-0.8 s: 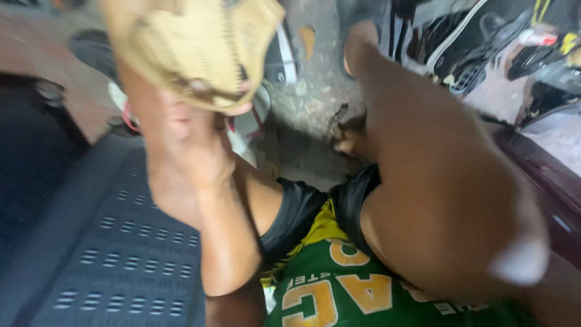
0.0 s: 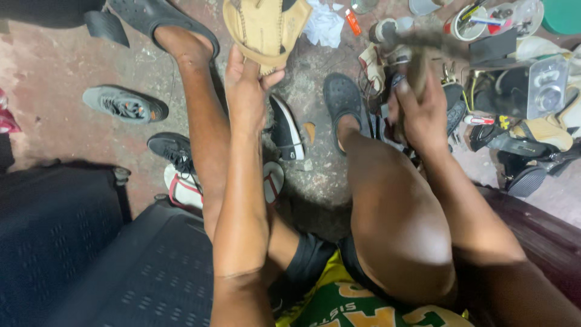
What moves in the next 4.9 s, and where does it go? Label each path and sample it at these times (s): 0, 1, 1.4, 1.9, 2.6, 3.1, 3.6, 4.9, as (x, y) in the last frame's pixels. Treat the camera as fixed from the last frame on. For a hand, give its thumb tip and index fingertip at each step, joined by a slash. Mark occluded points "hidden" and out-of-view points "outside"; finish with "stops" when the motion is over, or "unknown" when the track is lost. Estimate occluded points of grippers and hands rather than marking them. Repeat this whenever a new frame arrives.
tan leather sandal: (265, 20) (257, 14) (257, 13) (255, 4) outside outside outside (247, 9)
wooden-handled hammer: (418, 71) outside outside outside outside outside outside outside
left hand: (258, 31)/(261, 11) (259, 67)/(258, 50) (259, 73)/(261, 51) (267, 30)/(209, 8) outside outside outside (260, 8)/outside
right hand: (395, 77)/(399, 68) outside outside outside outside outside outside outside

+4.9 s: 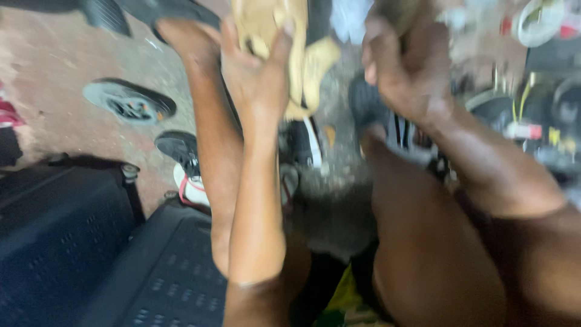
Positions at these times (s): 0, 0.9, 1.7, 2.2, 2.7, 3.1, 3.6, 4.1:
tan leather sandal: (272, 25) (272, 23) (283, 24) (286, 18) (282, 17) (277, 17) stops
wooden-handled hammer: (404, 16) (412, 13) (361, 12) (373, 1) (361, 5) (356, 9) (380, 36) (358, 35)
left hand: (289, 25)/(261, 5) (278, 26)/(252, 4) (293, 33)/(256, 7) (289, 26)/(267, 4) (288, 25)/(260, 5) (297, 12)/(267, 2) (293, 12)/(264, 4) (289, 14)/outside
right hand: (345, 18)/(344, 9) (372, 16)/(374, 25) (322, 19)/(335, 4) outside (314, 7)/(323, 8) (313, 13)/(319, 13) (351, 39)/(357, 28) (341, 44)/(358, 47)

